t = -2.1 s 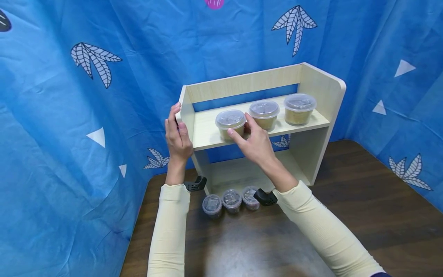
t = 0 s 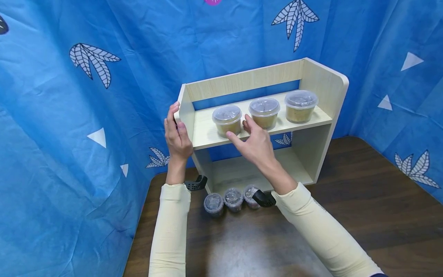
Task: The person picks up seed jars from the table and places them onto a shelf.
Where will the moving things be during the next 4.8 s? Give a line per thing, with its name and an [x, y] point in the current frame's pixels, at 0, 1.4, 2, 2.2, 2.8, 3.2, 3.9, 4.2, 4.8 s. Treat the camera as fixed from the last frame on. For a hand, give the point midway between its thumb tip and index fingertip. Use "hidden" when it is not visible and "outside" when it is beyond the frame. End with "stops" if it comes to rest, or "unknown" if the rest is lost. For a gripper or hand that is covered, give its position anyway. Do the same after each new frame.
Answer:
right hand: [237, 123] [252, 144] [259, 152] [260, 155] [262, 162] [262, 165] [265, 174] [264, 178] [261, 183]

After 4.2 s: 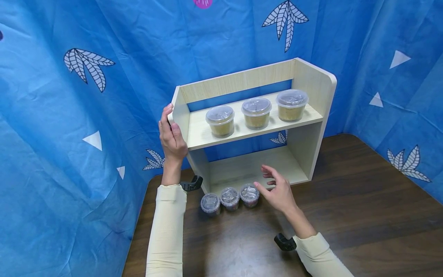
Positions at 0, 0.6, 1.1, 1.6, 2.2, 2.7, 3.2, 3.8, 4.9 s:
right hand: [259, 177] [256, 182] [253, 186] [252, 190] [252, 193] stops

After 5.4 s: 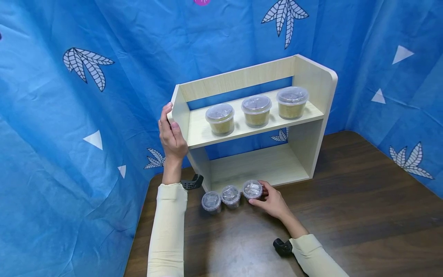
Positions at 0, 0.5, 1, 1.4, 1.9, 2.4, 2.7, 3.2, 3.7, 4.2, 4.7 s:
small clear lidded seed jar: [253, 191] [254, 189] [258, 183] [263, 177] [267, 173] [273, 170] [275, 169] [278, 169] stops
right hand: [254, 192] [256, 190] [260, 184] [266, 178] [271, 175] [276, 172] [278, 170] [281, 170] stops

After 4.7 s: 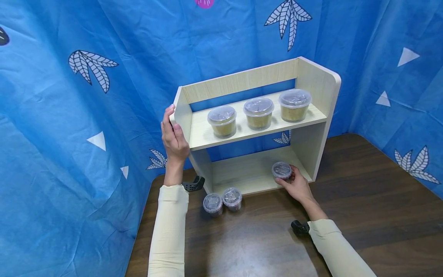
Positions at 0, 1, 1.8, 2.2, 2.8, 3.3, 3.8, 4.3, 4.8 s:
right hand: [285, 173] [291, 166] [272, 170] [257, 180] [243, 192] [235, 196] [233, 198] [233, 202] [233, 202]

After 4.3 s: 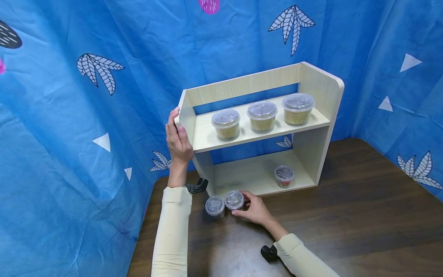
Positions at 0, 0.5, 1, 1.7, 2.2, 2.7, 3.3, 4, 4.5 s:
small clear lidded seed jar: [235, 202] [235, 202] [235, 201] [241, 196] [249, 189] [254, 185] [258, 183] stops
right hand: [235, 205] [235, 204] [236, 204] [241, 199] [250, 192] [256, 187] [260, 185] stops

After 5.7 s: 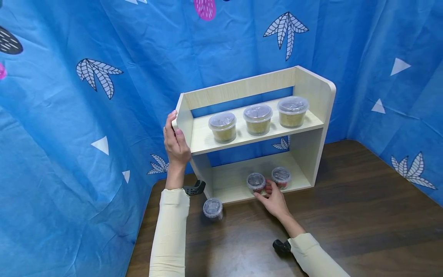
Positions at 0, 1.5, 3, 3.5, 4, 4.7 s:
right hand: [261, 189] [249, 202] [225, 208] [220, 208] [214, 210] [212, 211]

